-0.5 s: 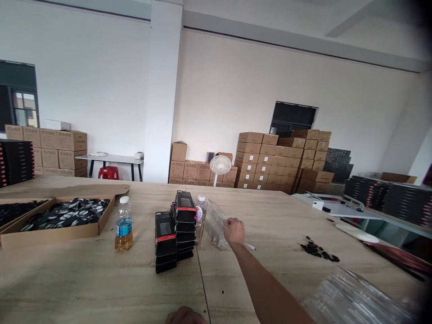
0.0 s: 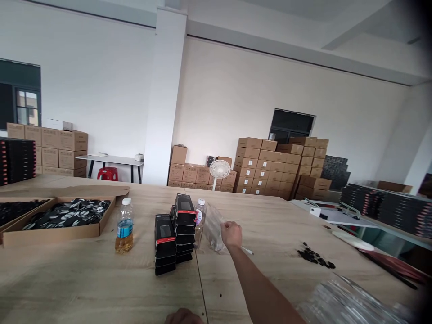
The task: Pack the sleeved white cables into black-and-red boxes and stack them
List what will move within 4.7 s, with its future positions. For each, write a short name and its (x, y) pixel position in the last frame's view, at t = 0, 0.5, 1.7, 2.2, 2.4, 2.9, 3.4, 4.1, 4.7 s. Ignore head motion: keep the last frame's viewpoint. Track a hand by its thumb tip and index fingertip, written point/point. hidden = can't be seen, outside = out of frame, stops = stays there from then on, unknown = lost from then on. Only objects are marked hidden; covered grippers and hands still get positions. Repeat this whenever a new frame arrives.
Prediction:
clear plastic tray: (213, 226) (235, 224) (178, 316) (171, 299) (170, 290) (168, 306) (167, 306) (163, 320) outside
clear plastic tray: hidden hidden hidden hidden hidden (252, 241) (211, 233) hidden hidden
right hand: (222, 223)/(223, 229) (239, 239)/(235, 245) (185, 318)/(181, 303) (191, 311)/(189, 303) (186, 320)/outside (254, 261)/(249, 263) (214, 225)/(215, 226) outside (198, 316)/(195, 316)

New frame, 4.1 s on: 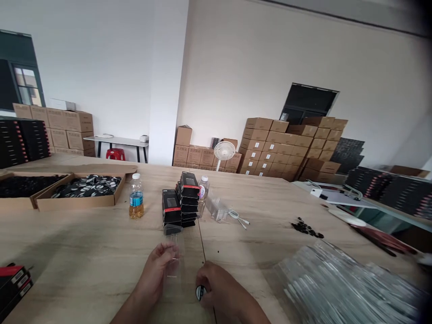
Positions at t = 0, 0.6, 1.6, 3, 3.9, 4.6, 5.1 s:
white coiled cable: (237, 218) (237, 218) (238, 224) (210, 262) (203, 256) (209, 256) (222, 253)
clear plastic tray: (173, 263) (186, 271) (191, 278) hidden hidden hidden (190, 290)
round black-and-white label: (200, 293) (188, 286) hidden hidden hidden hidden (199, 311)
left hand: (177, 248)/(172, 244) (186, 269)/(179, 241) (197, 283)/(196, 259) (190, 258)/(181, 281) (192, 255)/(185, 275) (193, 256)/(189, 278) (189, 292)/(181, 295)
right hand: (207, 303)/(198, 291) (201, 263)/(198, 263) (247, 227)/(241, 225) (208, 245)/(204, 253) (203, 250)/(198, 254) (198, 251)/(197, 236) (212, 240)/(211, 240)

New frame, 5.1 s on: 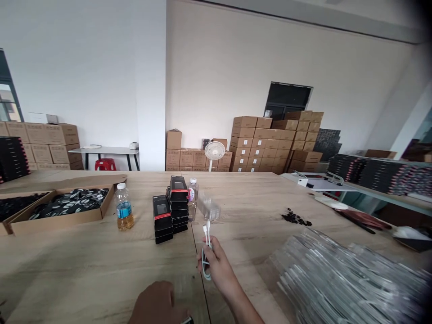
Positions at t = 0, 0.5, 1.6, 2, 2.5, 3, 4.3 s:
white coiled cable: (206, 256) (192, 260) (181, 287) (180, 285) (178, 284) (175, 284) (178, 290)
clear plastic tray: (182, 299) (180, 277) (173, 275) (171, 275) (171, 277) (169, 279) (174, 279)
round black-and-white label: (188, 320) (183, 296) hidden hidden hidden hidden (179, 293)
left hand: (181, 301)/(173, 306) (170, 275)/(167, 282) (171, 258)/(166, 257) (167, 254)/(164, 259) (168, 254)/(162, 262) (169, 256)/(162, 263) (173, 256)/(171, 253)
right hand: (201, 243)/(201, 243) (191, 271)/(192, 269) (177, 271)/(180, 279) (175, 272)/(176, 279) (175, 276)/(170, 281) (174, 278)/(168, 282) (175, 264)/(176, 269)

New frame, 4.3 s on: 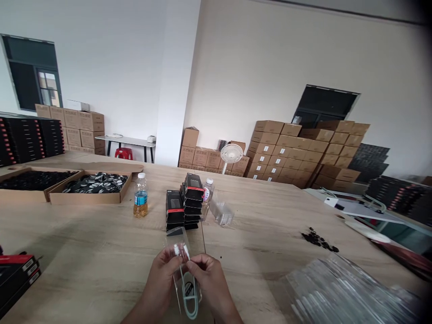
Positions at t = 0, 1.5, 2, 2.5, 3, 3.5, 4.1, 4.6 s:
white coiled cable: (188, 286) (166, 266) (172, 278) (175, 287) (180, 283) (179, 271) (179, 285) (178, 291)
clear plastic tray: (184, 274) (165, 264) (171, 270) (174, 276) (179, 273) (178, 263) (179, 279) (179, 282)
round black-and-white label: (189, 290) (170, 275) (174, 289) (177, 302) (182, 297) (181, 285) (179, 304) (176, 310)
left hand: (186, 253)/(183, 249) (160, 236)/(158, 242) (175, 242)/(171, 247) (180, 247)/(177, 251) (181, 254)/(179, 245) (180, 249)/(176, 240) (182, 249)/(180, 250) (186, 252)/(177, 260)
right hand: (186, 260)/(187, 266) (175, 264)/(178, 251) (179, 268)/(175, 260) (179, 272)/(175, 257) (182, 269)/(177, 257) (179, 284)/(177, 254) (189, 262)/(190, 243) (186, 264)/(192, 241)

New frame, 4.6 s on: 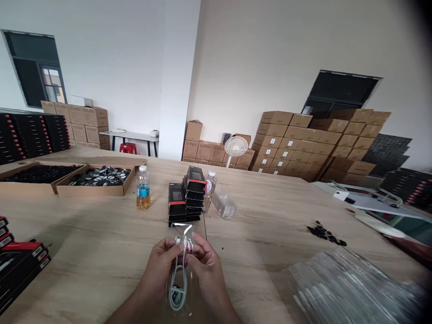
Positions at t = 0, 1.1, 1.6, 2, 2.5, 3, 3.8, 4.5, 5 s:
white coiled cable: (179, 279) (192, 284) (192, 285) (194, 282) (205, 245) (203, 239) (189, 268) (183, 272) (186, 287)
black-and-red box: (176, 193) (176, 193) (138, 231) (137, 279) (169, 272) (169, 256) (186, 278) (180, 284) (182, 293)
clear plastic tray: (180, 271) (192, 278) (193, 279) (195, 276) (208, 243) (207, 238) hidden hidden hidden
round black-and-white label: (177, 297) (189, 302) (189, 303) (191, 298) (196, 248) (194, 242) hidden hidden hidden
left hand: (186, 243)/(178, 250) (181, 215)/(176, 209) (119, 229)/(122, 224) (143, 232)/(135, 226) (150, 301)/(162, 248) (154, 277)/(166, 239) (185, 251)/(181, 231) (181, 245)/(182, 244) (187, 255)/(186, 250)
right hand: (186, 254)/(193, 233) (205, 240)/(203, 232) (207, 240)/(205, 233) (210, 240)/(207, 232) (230, 236)/(230, 232) (231, 233)/(232, 229) (200, 245)/(195, 237) (195, 245)/(190, 244) (199, 246)/(202, 255)

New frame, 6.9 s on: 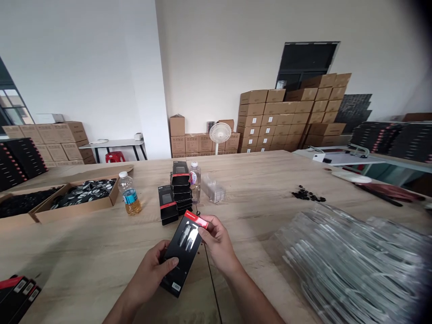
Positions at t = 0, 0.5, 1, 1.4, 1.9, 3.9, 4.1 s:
white coiled cable: (188, 238) (188, 238) (187, 237) (58, 263) hidden hidden hidden
black-and-red box: (182, 253) (184, 254) (186, 240) (51, 275) outside hidden hidden
left hand: (180, 257)/(182, 249) (183, 256)/(183, 248) (175, 271)/(178, 229) (37, 312)/(46, 266) outside unknown
right hand: (199, 226)/(199, 219) (194, 231)/(199, 219) (200, 221)/(197, 220) (187, 235)/(185, 232) (186, 240)/(182, 239) (200, 245)/(189, 240) (206, 251)/(196, 241)

